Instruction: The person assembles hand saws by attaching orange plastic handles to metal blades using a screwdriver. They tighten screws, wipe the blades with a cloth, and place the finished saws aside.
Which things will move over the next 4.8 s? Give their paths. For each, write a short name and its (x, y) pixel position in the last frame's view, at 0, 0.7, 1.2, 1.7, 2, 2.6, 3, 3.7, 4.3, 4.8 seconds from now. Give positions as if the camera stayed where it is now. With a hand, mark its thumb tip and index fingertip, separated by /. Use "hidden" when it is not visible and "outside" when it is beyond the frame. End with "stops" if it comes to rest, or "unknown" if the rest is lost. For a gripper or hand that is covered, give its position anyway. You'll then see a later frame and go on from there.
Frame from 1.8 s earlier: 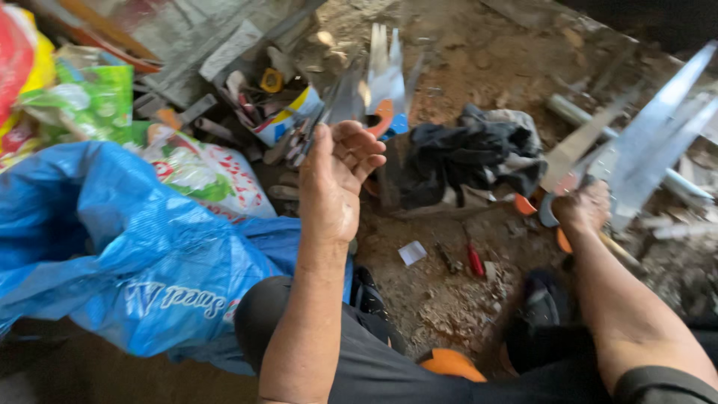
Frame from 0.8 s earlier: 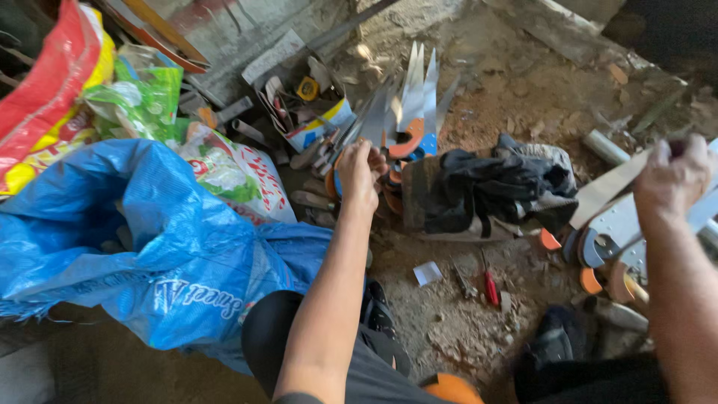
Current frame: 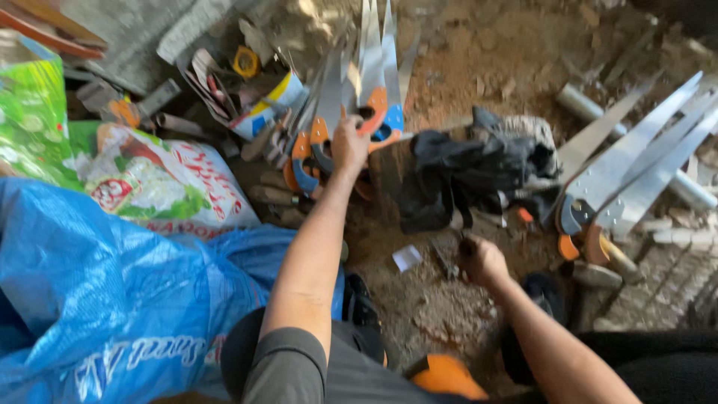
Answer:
hand saw with orange handle: (374, 73) (365, 55) (411, 17) hidden hidden (515, 289) (565, 299) (534, 273) (575, 283) (602, 290)
red-handled screwdriver: hidden hidden hidden hidden hidden (530, 310) (530, 347) (528, 332) (512, 320) (517, 316)
left hand: (364, 127)/(361, 118) (364, 104)/(355, 95) (300, 91)/(320, 115) (309, 286)/(363, 264) outside/(384, 362) (410, 273)/(399, 272) (435, 284)/(429, 281) (433, 275)/(424, 267) (441, 284)/(444, 260) (441, 285)/(448, 263)
right hand: (458, 249)/(462, 246) (460, 257)/(466, 233) (456, 248)/(465, 232) (450, 271)/(445, 265) (449, 301)/(435, 282) (531, 342)/(550, 303) (535, 374)/(545, 342) (541, 352)/(544, 332) (508, 340)/(528, 332) (509, 334)/(512, 324)

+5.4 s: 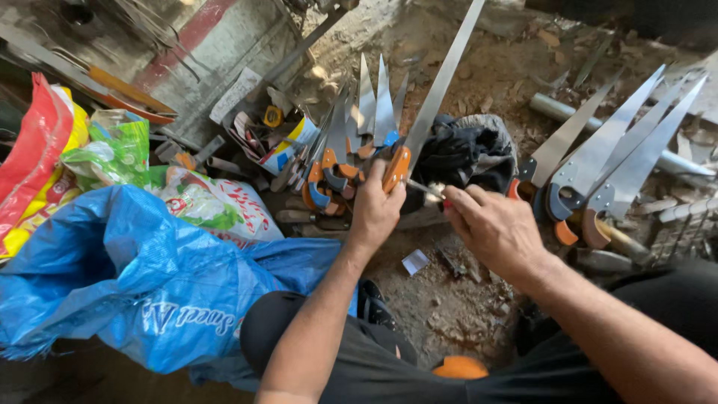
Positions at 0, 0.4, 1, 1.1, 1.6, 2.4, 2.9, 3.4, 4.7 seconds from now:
hand saw with orange handle: (426, 118) (387, 127) (377, 121) (369, 116) (433, 89) (474, 123) (472, 125) (474, 127) (469, 133)
red-handled screwdriver: (445, 202) (463, 167) (452, 160) (448, 160) (459, 156) (487, 178) (479, 180) (484, 177) (476, 176)
black cloth: (460, 155) (449, 162) (423, 171) (416, 167) (438, 158) (404, 149) stops
left hand: (403, 181)/(397, 172) (388, 175)/(384, 170) (383, 170)/(381, 166) (380, 164)/(378, 163) (422, 137)/(415, 145) (446, 164)/(443, 160) (447, 165)/(443, 161) (447, 168)/(436, 164) (447, 173)/(438, 163)
right hand: (450, 210)/(449, 193) (462, 181)/(457, 150) (442, 187)/(439, 172) (438, 189)/(434, 171) (444, 177)/(457, 143) (486, 192)/(494, 169) (479, 193)/(483, 176) (482, 182)/(488, 175) (491, 196)/(477, 174)

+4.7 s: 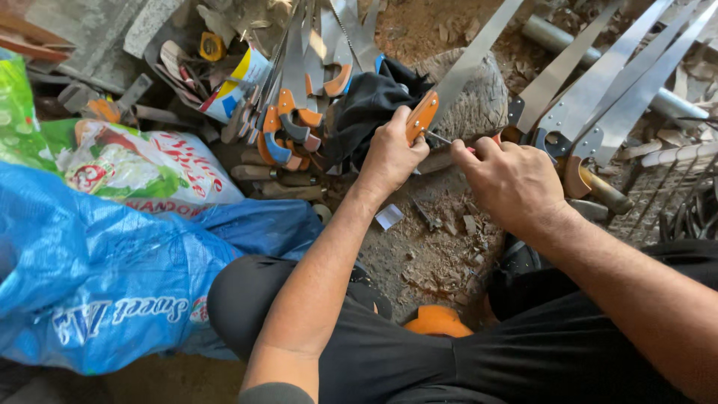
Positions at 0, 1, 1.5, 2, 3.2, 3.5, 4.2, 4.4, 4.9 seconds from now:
red-handled screwdriver: (458, 146) (449, 143) (447, 147) (466, 151) (456, 153) (450, 143) (443, 143) (455, 164) (442, 143)
left hand: (420, 137)/(410, 125) (419, 132)/(407, 120) (415, 132)/(407, 119) (421, 127)/(416, 99) (427, 127)/(416, 114) (423, 131)/(410, 119) (419, 129)/(406, 116) stops
right hand: (476, 172)/(460, 144) (461, 167)/(449, 140) (454, 161)/(447, 145) (467, 166)/(464, 137) (455, 166)/(453, 144) (459, 160)/(453, 141) (455, 158)/(447, 137) (453, 157)/(450, 143) (457, 165)/(443, 143)

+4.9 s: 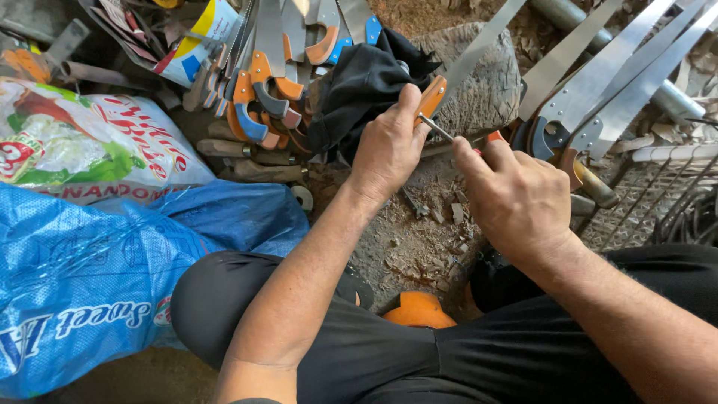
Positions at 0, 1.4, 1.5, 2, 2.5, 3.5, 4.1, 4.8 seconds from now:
hand saw with orange handle: (460, 70) (454, 69) (450, 73) (446, 67) (434, 60) (446, 70) (452, 79) (452, 81)
red-handled screwdriver: (458, 143) (455, 136) (458, 138) (467, 132) (491, 127) (478, 139) (476, 137) (484, 137)
left hand: (428, 122)/(412, 105) (427, 117)/(408, 97) (426, 119)/(406, 99) (423, 116)/(403, 96) (410, 106)/(404, 71) (423, 114)/(415, 82) (426, 119)/(423, 86) (428, 123)/(420, 96)
right hand: (473, 168)/(460, 144) (461, 155)/(452, 133) (461, 147)/(450, 130) (462, 146)/(460, 124) (493, 142)/(500, 117) (479, 153)/(478, 129) (480, 144)/(473, 131) (482, 142)/(478, 131)

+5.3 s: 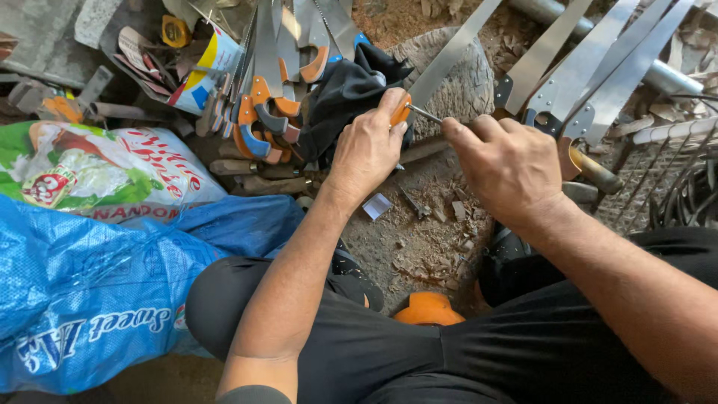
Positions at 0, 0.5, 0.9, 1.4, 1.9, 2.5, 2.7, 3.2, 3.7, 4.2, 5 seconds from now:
hand saw with orange handle: (429, 81) (429, 85) (430, 78) (428, 80) (432, 65) (424, 80) (422, 81) (378, 58) (340, 38) (327, 19) (410, 19)
red-handled screwdriver: (447, 125) (461, 148) (442, 129) (459, 141) (445, 121) (438, 126) (444, 130) (443, 188) (440, 195) stops
small thin metal blade tool: (411, 203) (411, 203) (411, 203) (411, 203) (411, 203) (411, 203) (411, 203) (411, 203) (411, 203) (409, 184) (463, 200)
left hand: (405, 125)/(397, 96) (409, 124)/(400, 99) (409, 127)/(400, 100) (408, 132)/(399, 105) (405, 128)/(396, 107) (405, 129)/(396, 106) (404, 129)/(393, 105) (381, 108)/(365, 64) (341, 118)/(341, 86) (318, 149)/(311, 93) (289, 125)/(354, 104)
right hand: (463, 141)/(452, 122) (448, 139)/(446, 124) (455, 146)/(449, 134) (452, 149)/(445, 125) (446, 136)/(440, 122) (444, 147)/(435, 126) (442, 140)/(438, 125) (450, 193)/(447, 182) (416, 198)/(408, 187) (416, 191)/(419, 176) (466, 158)/(459, 122)

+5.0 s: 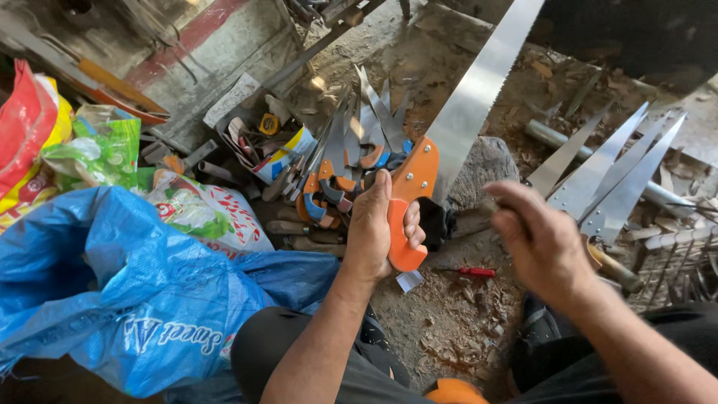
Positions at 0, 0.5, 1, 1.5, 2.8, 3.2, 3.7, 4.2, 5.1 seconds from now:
hand saw with orange handle: (458, 123) (487, 133) (488, 139) (484, 136) (486, 139) (490, 137) (475, 128) (492, 136) (492, 127)
small thin metal blade tool: (489, 204) (489, 185) (490, 168) (477, 180) (476, 170) (497, 150) (493, 163) (500, 149) (498, 143)
left hand: (377, 175)/(417, 169) (396, 178)/(433, 178) (403, 184)/(438, 177) (388, 180)/(435, 176) (385, 179)/(437, 184) (391, 182)/(437, 180) (424, 206)/(421, 179) (434, 212)/(439, 175) (431, 208)/(436, 171)
right hand: (493, 213)/(488, 188) (464, 233)/(460, 206) (465, 213)/(466, 193) (459, 226)/(450, 208) (466, 219)/(458, 200) (487, 197)/(486, 177) (485, 199)/(482, 180) (481, 196)/(473, 172) (481, 194)/(471, 172)

